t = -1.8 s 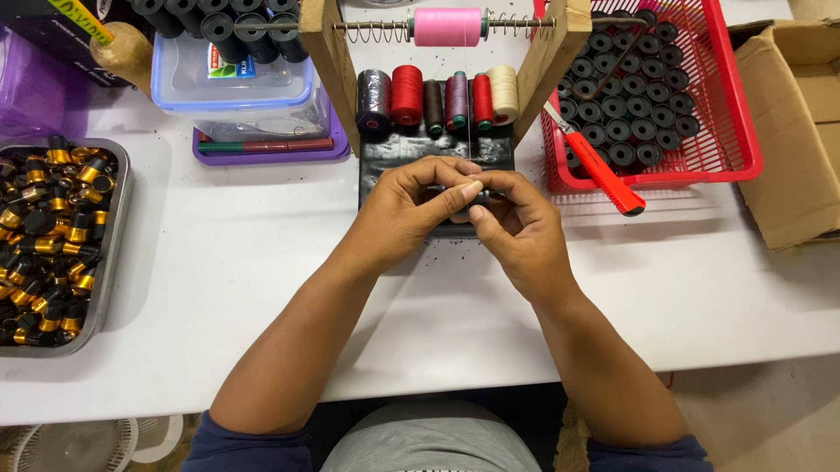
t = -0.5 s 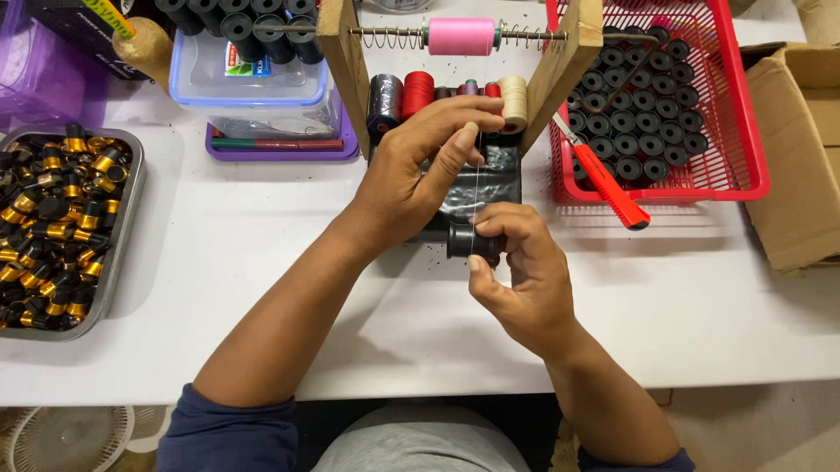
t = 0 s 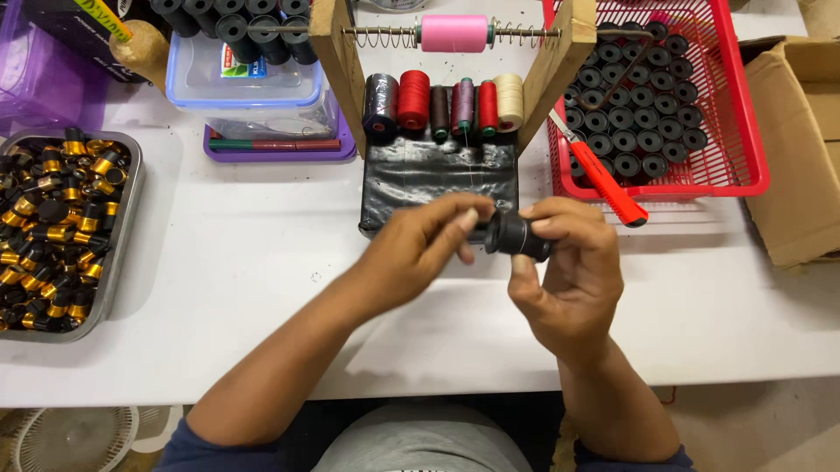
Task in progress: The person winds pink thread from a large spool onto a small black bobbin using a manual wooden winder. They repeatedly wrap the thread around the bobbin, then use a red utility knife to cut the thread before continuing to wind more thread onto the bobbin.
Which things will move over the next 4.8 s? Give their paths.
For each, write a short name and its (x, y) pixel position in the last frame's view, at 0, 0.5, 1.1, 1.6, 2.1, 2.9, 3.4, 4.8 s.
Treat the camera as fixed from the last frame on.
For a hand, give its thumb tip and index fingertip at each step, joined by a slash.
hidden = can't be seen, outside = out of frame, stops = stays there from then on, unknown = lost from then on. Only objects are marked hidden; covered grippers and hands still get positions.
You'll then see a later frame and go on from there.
small black bobbin: (517, 236) (501, 207) (460, 237) (458, 250) (481, 232) (475, 228) (467, 236) (483, 208)
left hand: (464, 220)/(489, 208) (477, 283)/(488, 267) (450, 198)/(446, 194) (453, 197)/(456, 196) (458, 247)/(464, 243) (459, 266)/(466, 262) (451, 238)/(456, 236) (471, 245)/(476, 245)
right hand: (511, 256)/(542, 229) (501, 221)/(519, 198) (463, 255)/(480, 226) (456, 266)/(477, 236) (478, 246)/(501, 213) (474, 228)/(495, 194) (464, 247)/(469, 219) (502, 205)/(500, 195)

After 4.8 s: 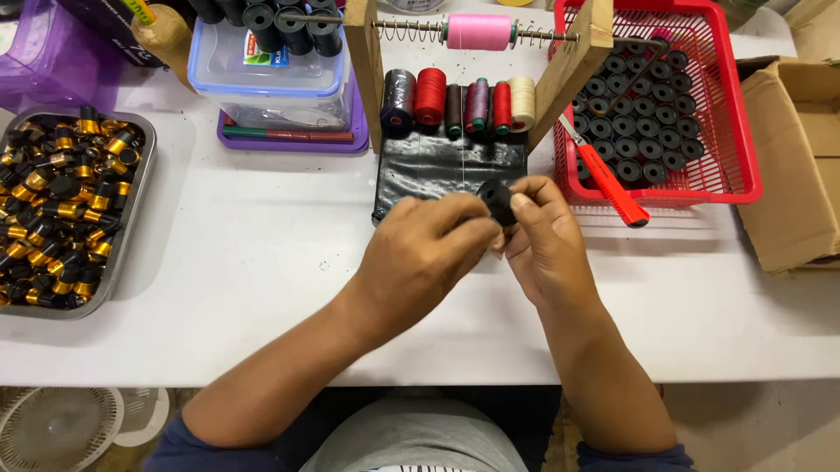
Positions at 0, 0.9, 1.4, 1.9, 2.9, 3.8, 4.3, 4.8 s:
small black bobbin: (497, 202) (515, 194) (520, 189) (479, 221) (485, 228) (504, 211) stops
left hand: (492, 232)/(496, 232) (491, 189)/(498, 195) (490, 187)/(503, 184) (494, 171)/(504, 169) (479, 206)/(479, 203) (497, 189)/(500, 192) (481, 181)/(495, 190) (507, 224)/(503, 184)
right hand: (516, 199)/(514, 190) (536, 183)/(509, 192) (541, 181)/(519, 184) (504, 216)/(503, 205) (476, 234)/(484, 216) (489, 192)/(519, 163) (476, 201)/(499, 166) (540, 214)/(503, 160)

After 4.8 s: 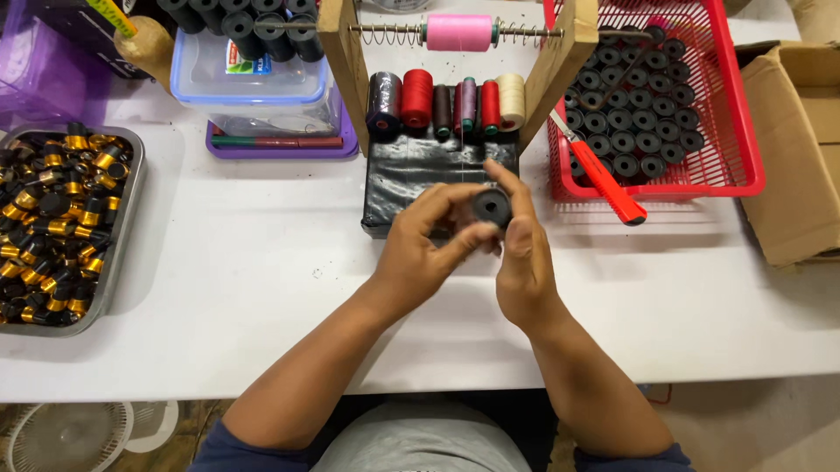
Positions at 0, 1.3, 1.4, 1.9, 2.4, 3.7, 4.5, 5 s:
small black bobbin: (491, 210) (444, 218) (441, 218) (410, 204) (409, 202) (426, 222) stops
red utility knife: (600, 173) (600, 173) (600, 173) (595, 173) (594, 168) (487, 227) stops
left hand: (494, 230)/(489, 189) (432, 189)/(463, 205) (429, 188)/(461, 200) (391, 171)/(438, 198) (386, 169)/(434, 195) (414, 194)/(451, 212) (416, 197)/(455, 218) (413, 200)/(452, 228)
right hand: (524, 220)/(489, 163) (430, 236)/(461, 205) (427, 237)/(459, 198) (581, 177)/(598, 161) (590, 177)/(598, 163) (470, 231)/(485, 214) (470, 231)/(484, 216) (471, 237)/(485, 223)

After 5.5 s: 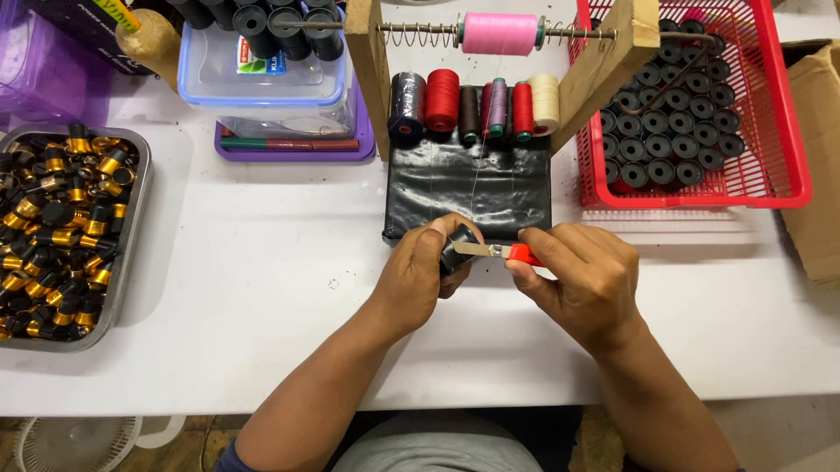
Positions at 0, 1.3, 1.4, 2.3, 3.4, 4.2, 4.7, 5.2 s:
small black bobbin: (457, 249) (437, 223) (445, 222) (445, 225) (450, 224) (458, 227) (473, 238) (486, 232)
red utility knife: (525, 253) (657, 189) (687, 182) (655, 158) (635, 164) (642, 180) stops
left hand: (445, 223)/(486, 254) (422, 193)/(466, 219) (425, 193)/(470, 215) (428, 197)/(468, 199) (435, 198)/(472, 197) (443, 203)/(466, 212) (465, 214)/(482, 219) (471, 218)/(477, 210)
right hand: (510, 262)/(520, 241) (655, 189)/(647, 190) (679, 187)/(677, 182) (642, 172)/(666, 152) (616, 171)/(644, 150) (485, 264)/(497, 224) (471, 280)/(484, 215) (475, 273)/(510, 213)

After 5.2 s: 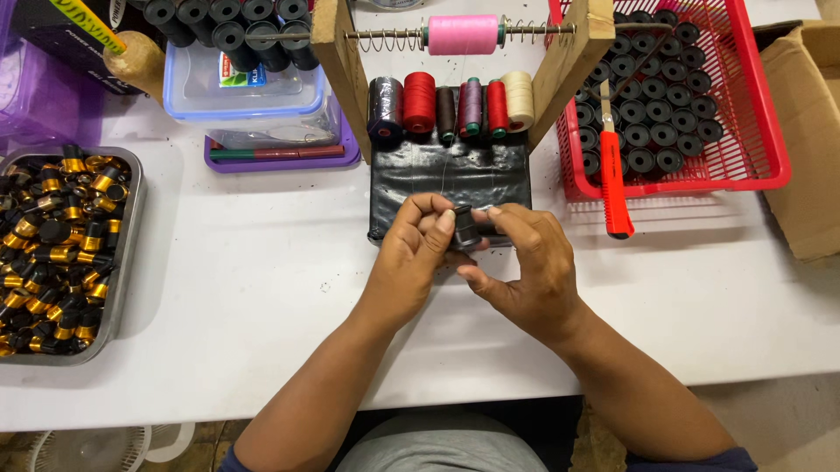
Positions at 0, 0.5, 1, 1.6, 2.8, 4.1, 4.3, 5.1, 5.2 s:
small black bobbin: (465, 228) (485, 223) (508, 209) (522, 205) (482, 233) (477, 245) (479, 247) (502, 250) (511, 250)
left hand: (450, 216)/(457, 207) (458, 231)/(467, 213) (487, 250)/(487, 233) (484, 243)/(493, 236) (466, 234)/(468, 231) (450, 220)/(454, 221) (451, 220)/(456, 220) (462, 230)/(465, 229) (468, 234)/(475, 225)
right hand: (455, 268)/(486, 208) (478, 241)/(494, 206) (526, 217)/(526, 191) (554, 192)/(535, 191) (499, 236)/(487, 216) (498, 242)/(489, 227) (498, 247)/(489, 230) (522, 256)/(510, 229) (532, 255)/(520, 227)

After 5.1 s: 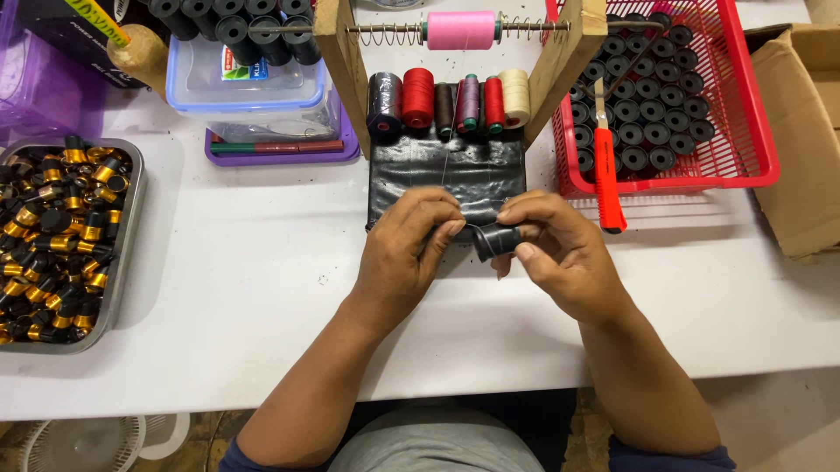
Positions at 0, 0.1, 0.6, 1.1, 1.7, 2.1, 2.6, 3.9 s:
small black bobbin: (497, 241) (507, 241) (565, 183) (527, 184) (451, 218) (447, 235) (446, 241) (487, 240)
left hand: (459, 221)/(462, 221) (465, 225)/(472, 217) (487, 263)/(491, 252) (479, 255)/(487, 250) (414, 203)/(414, 201) (413, 199)/(413, 197) (413, 200)/(413, 198) (430, 212)/(434, 211)
right hand: (517, 248)/(505, 221) (527, 246)/(516, 218) (593, 187)/(584, 162) (543, 190)/(539, 166) (465, 230)/(459, 202) (456, 250)/(451, 218) (456, 253)/(450, 223) (507, 249)/(505, 224)

